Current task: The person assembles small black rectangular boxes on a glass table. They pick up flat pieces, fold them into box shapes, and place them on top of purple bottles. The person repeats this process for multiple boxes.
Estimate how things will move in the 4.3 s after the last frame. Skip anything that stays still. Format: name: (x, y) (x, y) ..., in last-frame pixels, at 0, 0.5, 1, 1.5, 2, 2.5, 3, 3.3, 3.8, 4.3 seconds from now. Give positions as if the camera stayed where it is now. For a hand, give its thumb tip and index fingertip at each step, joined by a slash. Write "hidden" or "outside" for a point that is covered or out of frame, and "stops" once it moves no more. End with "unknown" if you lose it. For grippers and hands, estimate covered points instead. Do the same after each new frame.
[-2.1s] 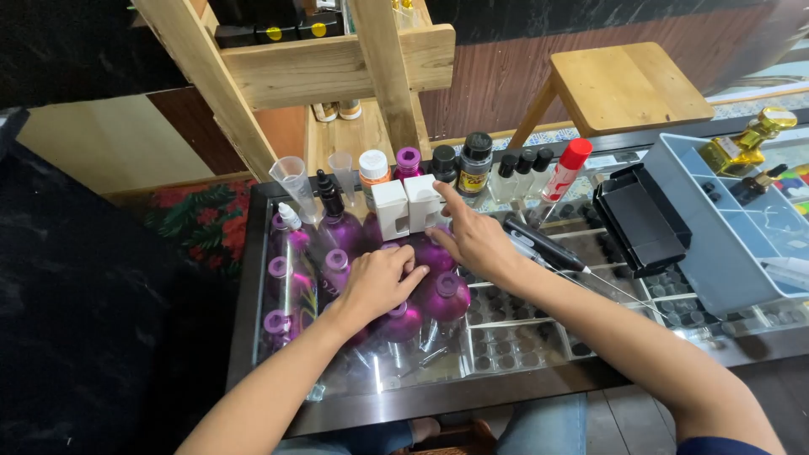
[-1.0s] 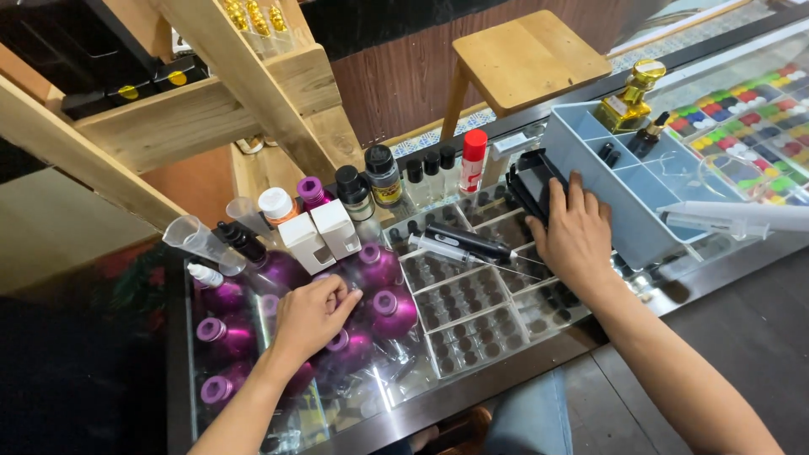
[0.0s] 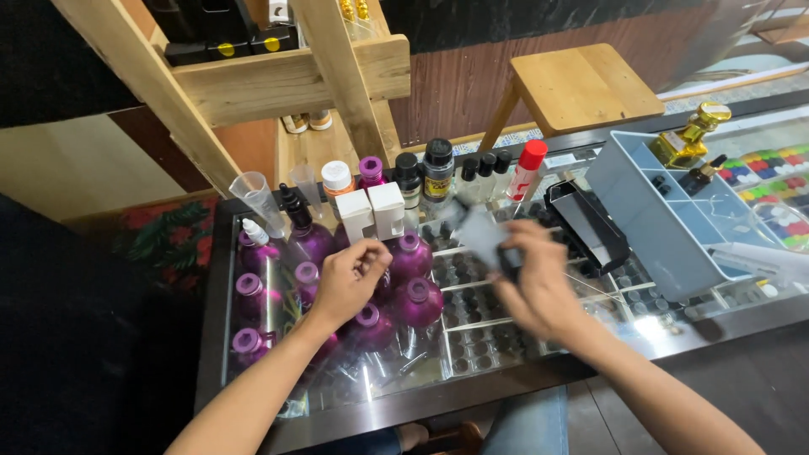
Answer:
black windowed cardboard box: (484, 238) (381, 267) (375, 271) (382, 253) (403, 260) (391, 265) (388, 271) stops
left hand: (391, 257)/(388, 259) (371, 252)/(364, 257) (398, 262)/(403, 270) (310, 273)/(364, 217) (406, 288)/(391, 244) (400, 267)/(400, 244) (389, 270)/(390, 229) (389, 264)/(390, 235) (386, 261)/(385, 230) (387, 261)/(387, 223)
right hand: (495, 276)/(507, 248) (385, 277)/(380, 275) (389, 280)/(382, 280) (418, 234)/(424, 202) (421, 227)/(419, 217) (432, 223)/(421, 214) (426, 239)/(418, 224) (419, 244)/(415, 221) (418, 241)/(412, 226) (417, 241)/(413, 233)

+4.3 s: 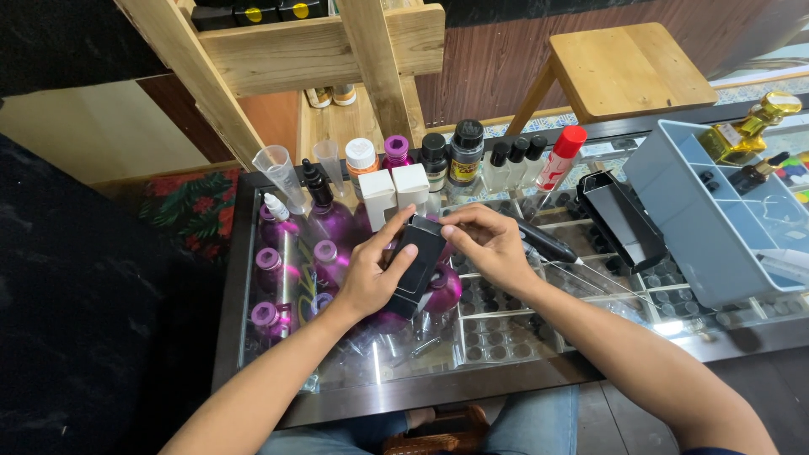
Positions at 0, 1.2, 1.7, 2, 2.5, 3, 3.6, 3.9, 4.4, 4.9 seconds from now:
black windowed cardboard box: (415, 262) (419, 268) (427, 234) (422, 249) (416, 240) (424, 246) stops
left hand: (411, 247)/(414, 207) (423, 254)/(426, 218) (417, 249)/(386, 241) (430, 259)/(418, 222) (422, 267)/(403, 219) (424, 278)/(411, 226) (432, 271)/(419, 224) stops
right hand: (444, 228)/(440, 219) (432, 242)/(434, 237) (441, 249)/(439, 209) (448, 251)/(429, 231) (460, 238)/(448, 227) (454, 262)/(440, 198) (476, 206)/(481, 173) (488, 189)/(507, 138) (487, 187)/(504, 162) (500, 175)/(519, 147)

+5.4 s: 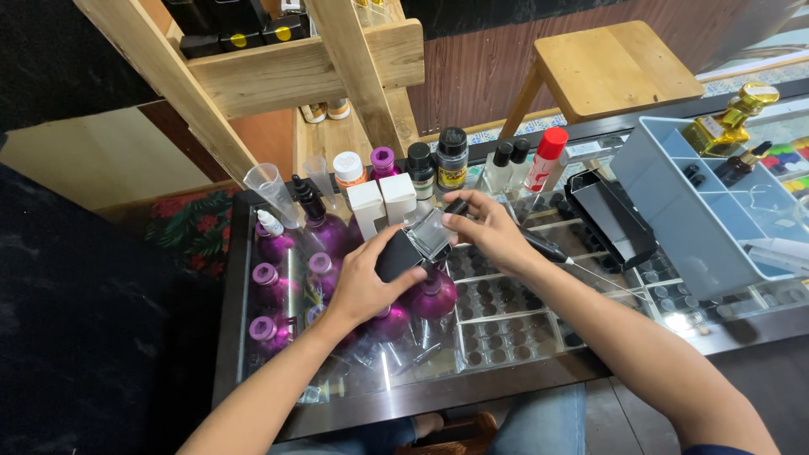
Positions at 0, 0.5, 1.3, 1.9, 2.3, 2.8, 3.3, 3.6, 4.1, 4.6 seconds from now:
clear glass perfume bottle with black cap: (435, 230) (426, 232) (400, 234) (408, 242) (410, 239) hidden hidden hidden hidden hidden
left hand: (424, 275)/(405, 226) (415, 261)/(403, 225) (411, 261)/(390, 232) (368, 236)/(387, 230) (386, 245)/(387, 241) (386, 252)/(396, 242) (397, 247)/(393, 242) (394, 247)/(393, 236) (394, 248)/(395, 244) (398, 252)/(394, 248)
right hand: (443, 219)/(445, 197) (429, 244)/(440, 203) (424, 260)/(420, 241) (434, 245)/(415, 235) (436, 238)/(441, 228) (432, 239)/(424, 234) (431, 245)/(430, 230) (426, 244)/(429, 229) (426, 245)/(424, 237) (427, 263)/(423, 241)

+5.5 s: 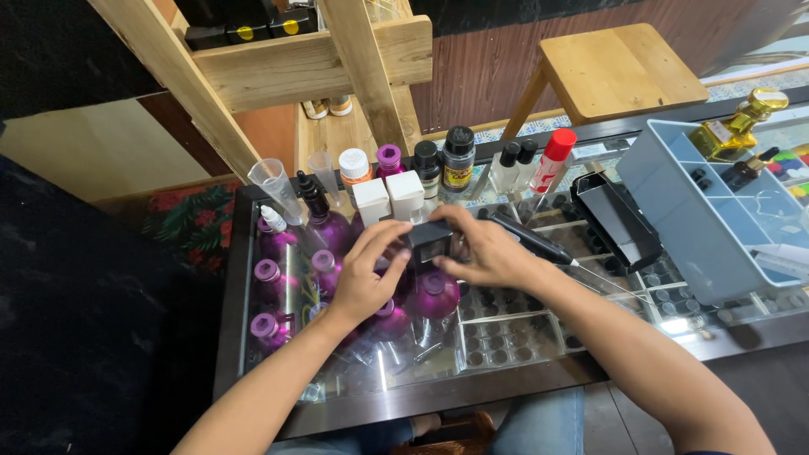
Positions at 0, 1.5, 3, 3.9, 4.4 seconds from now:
black windowed cardboard box: (429, 241) (390, 203) (388, 196) stops
black windowed cardboard box: (617, 221) (617, 221) (610, 203) (426, 232) (422, 239)
white windowed cardboard box: (373, 202) (324, 211) stops
white windowed cardboard box: (406, 197) (357, 208) stops
left hand: (409, 249)/(413, 226) (350, 243)/(322, 257) (421, 270)/(408, 276) (419, 263)/(403, 259) (410, 253)/(394, 234)
right hand: (440, 266)/(435, 219) (402, 219)/(397, 170) (590, 232)/(613, 221) (432, 270)/(453, 244) (432, 229)/(428, 217)

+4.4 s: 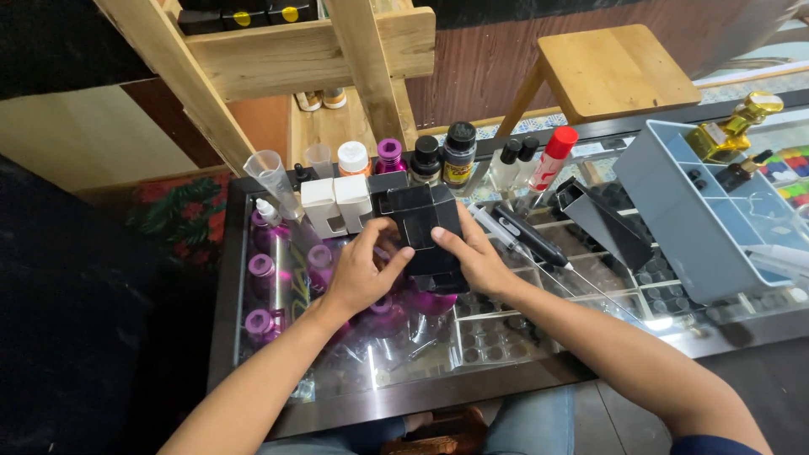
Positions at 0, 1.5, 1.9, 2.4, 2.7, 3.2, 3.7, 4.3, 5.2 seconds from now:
black windowed cardboard box: (427, 236) (405, 241) (410, 237) (412, 242) (412, 245) (410, 244) (411, 244) (403, 246) (412, 244)
left hand: (412, 250)/(395, 231) (413, 252)/(410, 228) (427, 263)/(390, 214) (420, 262)/(406, 207) (417, 262)/(416, 216) (416, 259)/(403, 205) (419, 259)/(408, 208) (426, 272)/(388, 231) (407, 270)/(396, 228)
right hand: (435, 226)/(431, 214) (426, 238)/(427, 199) (450, 219)/(443, 205) (454, 223)/(431, 223) (434, 238)/(423, 230) (435, 231)/(434, 216) (431, 235)/(430, 226) (412, 284)/(417, 213) (443, 251)/(439, 253)

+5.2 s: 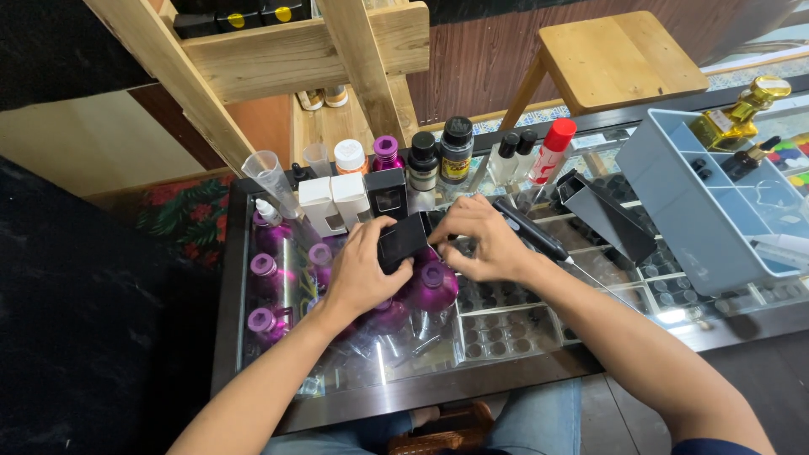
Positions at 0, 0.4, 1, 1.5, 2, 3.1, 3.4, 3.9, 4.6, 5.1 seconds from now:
clear glass perfume bottle with black cap: (503, 159) (503, 159) (503, 159) (503, 159) (498, 163) (440, 217) (441, 205) (418, 230) stops
left hand: (405, 266)/(393, 225) (410, 268)/(400, 224) (424, 267)/(411, 223) (420, 268)/(403, 222) (420, 268)/(404, 221) (426, 272)/(402, 215) (423, 262)/(414, 214) (423, 263)/(411, 239) (418, 255)/(408, 239) (362, 231)/(389, 218)
right hand: (438, 247)/(435, 248) (431, 261)/(423, 198) (427, 267)/(416, 199) (495, 173)/(519, 125) (487, 177)/(508, 146) (445, 210)/(446, 187) (450, 205)/(461, 165) (424, 243)/(427, 205) (435, 226)/(421, 216) (440, 221)/(424, 220)

